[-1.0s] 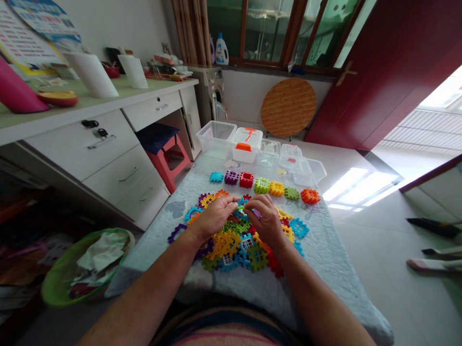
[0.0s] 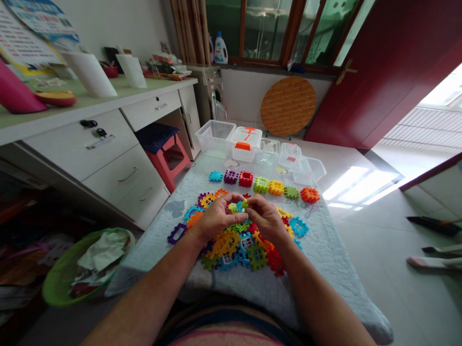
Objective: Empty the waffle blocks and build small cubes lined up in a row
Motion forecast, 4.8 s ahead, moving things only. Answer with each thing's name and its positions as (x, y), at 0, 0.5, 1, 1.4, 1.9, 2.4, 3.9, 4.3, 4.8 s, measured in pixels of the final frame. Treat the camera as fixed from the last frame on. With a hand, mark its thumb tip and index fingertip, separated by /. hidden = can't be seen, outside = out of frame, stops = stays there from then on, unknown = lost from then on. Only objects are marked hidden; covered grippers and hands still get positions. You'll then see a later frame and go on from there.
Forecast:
light blue waffle frame block: (240, 206) (240, 204) (240, 203) (240, 202) (224, 197) (216, 203) (219, 209) (220, 210) (219, 205)
lime green waffle block: (245, 204) (245, 202) (247, 203) (251, 202) (259, 210) hidden hidden hidden hidden
light blue block with white window: hidden hidden hidden hidden (245, 210) (245, 210) (220, 207) (220, 207) (219, 202)
left hand: (247, 216)/(244, 202) (248, 212)/(252, 207) (247, 210)/(249, 207) (245, 213)/(242, 199) (231, 207)/(226, 189) (224, 212)/(222, 192) (216, 218)/(225, 201) (220, 217)/(227, 199) (220, 212)/(226, 194)
right hand: (246, 211)/(245, 208) (247, 210)/(245, 206) (247, 211)/(248, 209) (251, 207)/(252, 206) (259, 208)/(256, 208) (245, 219)/(245, 201) (252, 207)/(253, 194) stops

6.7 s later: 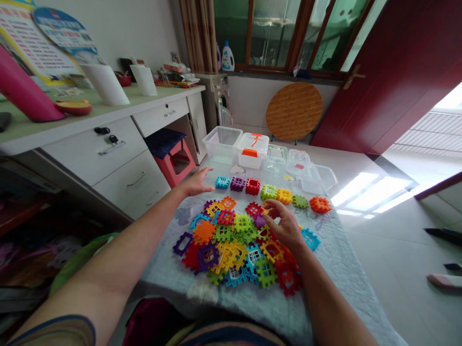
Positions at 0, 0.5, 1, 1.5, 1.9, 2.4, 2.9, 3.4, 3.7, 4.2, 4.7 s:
purple waffle block: (260, 220) (260, 220) (260, 220) (260, 220) (260, 220) (260, 220) (260, 220) (260, 220) (260, 220) (271, 212) (269, 217)
left hand: (214, 189)/(214, 170) (201, 200)/(201, 194) (201, 201)/(201, 196) (200, 201)/(201, 196) (200, 202)/(202, 199) stops
right hand: (266, 216)/(265, 204) (266, 216)/(264, 210) (264, 217)/(262, 213) (263, 216)/(261, 212) (270, 214)/(267, 211) (266, 222)/(264, 220) (267, 222)/(263, 220) (270, 221)/(266, 222) (272, 216)/(268, 216) (277, 211)/(274, 210) (265, 221)/(264, 212)

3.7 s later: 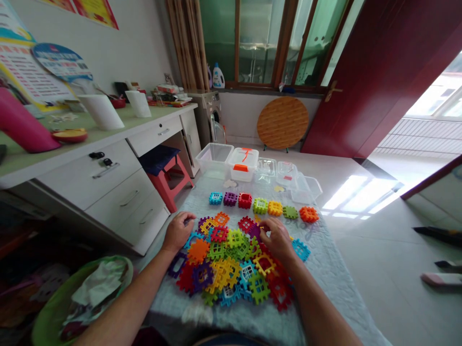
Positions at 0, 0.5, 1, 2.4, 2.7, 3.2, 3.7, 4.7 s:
purple waffle window block: (204, 222) (204, 222) (204, 222) (200, 222) (197, 222) (203, 216) (260, 225) (263, 226)
left hand: (192, 220)/(195, 219) (192, 220)/(195, 220) (194, 221)/(197, 219) (203, 230)/(203, 218) (201, 230)/(200, 216) (206, 224)/(206, 207) (257, 235)/(266, 222) (261, 233)/(268, 217)
right hand: (263, 230)/(260, 230) (268, 224)/(264, 223) (257, 235)/(255, 226) (263, 241)/(259, 223) (264, 234)/(259, 220) (265, 226)/(262, 221) (280, 218)/(277, 216) (284, 223)/(278, 222)

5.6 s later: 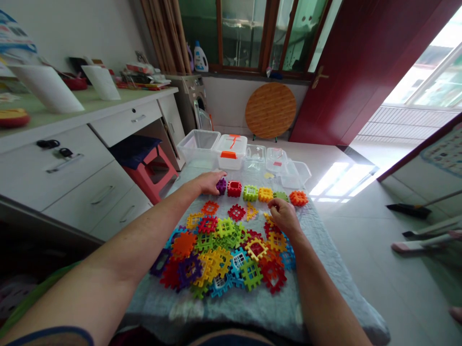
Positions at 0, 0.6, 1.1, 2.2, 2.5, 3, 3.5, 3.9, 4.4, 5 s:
red waffle window block: (208, 225) (208, 225) (208, 225) (208, 225) (209, 222) (212, 214) (226, 212) (237, 213) stops
dark red waffle block: (237, 212) (237, 212) (237, 212) (237, 212) (237, 212) (237, 215) (242, 209) (254, 214) (257, 217) (238, 209)
left hand: (217, 194)/(227, 176) (211, 194)/(222, 169) (202, 195)/(207, 188) (203, 236)/(216, 212) (205, 234)/(217, 211) (211, 226)/(218, 207) (226, 222)/(231, 206) (238, 223)/(241, 201) (201, 212)/(199, 203) (189, 208)/(189, 201)
right hand: (274, 209)/(268, 209) (273, 209)/(268, 209) (273, 209)/(268, 210) (269, 210)/(264, 211) (257, 216)/(248, 215) (243, 222)/(235, 221) (248, 213)/(246, 215) (260, 208)/(258, 205) (259, 226)/(252, 211) (238, 220)/(234, 207)

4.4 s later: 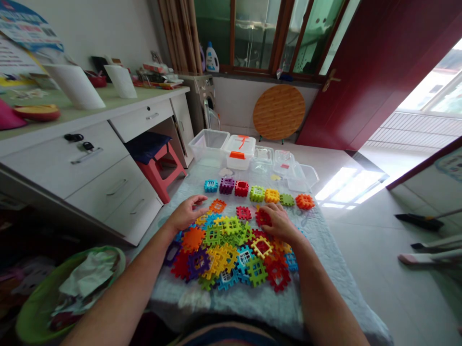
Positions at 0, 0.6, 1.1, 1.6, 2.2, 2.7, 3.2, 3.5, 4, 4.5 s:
red waffle window block: (243, 212) (243, 212) (242, 213) (241, 191) (241, 186) (241, 185) hidden hidden hidden hidden
dark red waffle block: (263, 217) (245, 209) (243, 210) (241, 189) (241, 184) stops
left hand: (210, 209)/(208, 200) (199, 204)/(199, 198) (199, 205)/(199, 198) (200, 205)/(199, 199) (199, 204)/(199, 199) (199, 205)/(199, 199) (199, 204)/(198, 200) (198, 206)/(197, 201) (195, 203)/(195, 199) (195, 202)/(194, 199)
right hand: (265, 226)/(258, 212) (245, 219)/(241, 206) (245, 220)/(242, 213) (243, 199)/(243, 189) (240, 192)/(242, 180) (242, 193)/(241, 184) (262, 199)/(260, 186) (285, 205)/(284, 199) stops

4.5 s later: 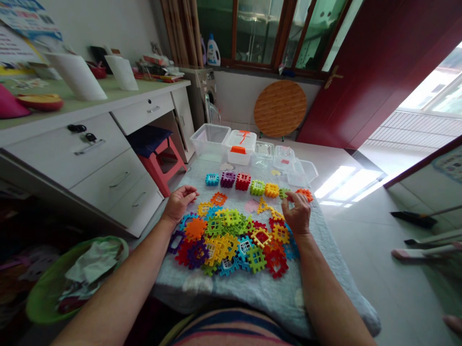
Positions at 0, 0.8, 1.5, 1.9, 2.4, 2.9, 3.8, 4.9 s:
orange waffle window block: (219, 199) (220, 199) (238, 204) stops
solid orange waffle block: (195, 229) (195, 229) (195, 229) (198, 225) (199, 222) (208, 206) stops
left hand: (198, 194)/(196, 191) (217, 204)/(224, 195) (239, 208)/(240, 204) (201, 232)/(211, 213) (203, 221)/(205, 217) (217, 239)/(216, 211) (237, 291)/(244, 247) (280, 260)/(286, 255)
right hand: (287, 198)/(284, 195) (284, 199)/(281, 197) (283, 200)/(279, 198) (282, 201)/(279, 199) (281, 201)/(278, 200) (280, 201)/(277, 200) (276, 203)/(273, 203) (276, 204)/(272, 203)

